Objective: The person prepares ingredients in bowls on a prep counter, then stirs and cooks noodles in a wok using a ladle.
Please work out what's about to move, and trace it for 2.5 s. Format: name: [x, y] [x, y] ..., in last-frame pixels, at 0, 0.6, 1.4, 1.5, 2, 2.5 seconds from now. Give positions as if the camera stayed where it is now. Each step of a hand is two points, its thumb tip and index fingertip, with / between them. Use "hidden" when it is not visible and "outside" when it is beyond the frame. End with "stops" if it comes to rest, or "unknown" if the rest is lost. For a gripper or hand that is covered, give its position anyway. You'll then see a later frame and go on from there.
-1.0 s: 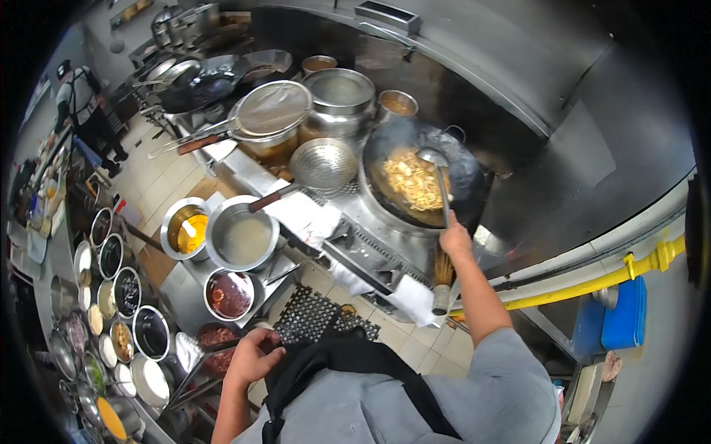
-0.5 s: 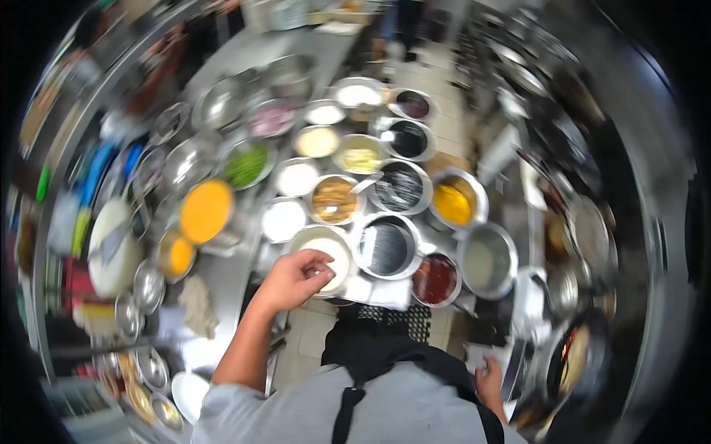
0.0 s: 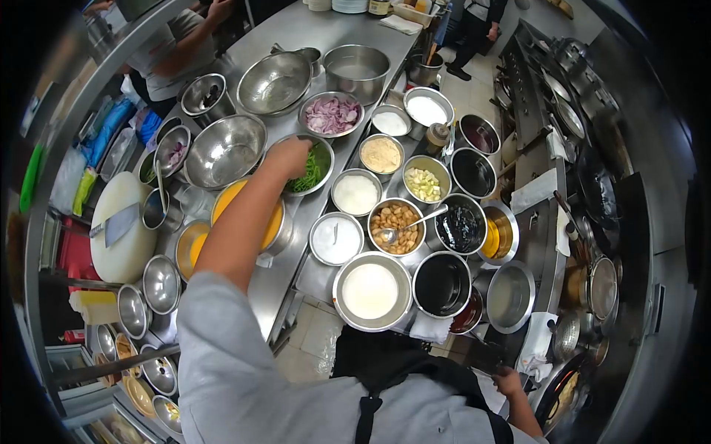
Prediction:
metal ladle with wooden handle: hidden hidden [559, 425] [559, 425] [561, 427] outside
handful of sliced green onions: hidden [293, 162] [263, 110] [288, 89] [625, 366] [578, 416]
left hand: [298, 170]/[305, 151] [292, 165]/[297, 151] [263, 108]/[262, 104] [291, 88]/[286, 82] [625, 358]/[625, 351] [593, 405]/[598, 402]
right hand: [493, 376]/[497, 369] [479, 402]/[486, 396] [478, 417]/[481, 413] [492, 423]/[494, 419] [540, 442]/[542, 443] outside

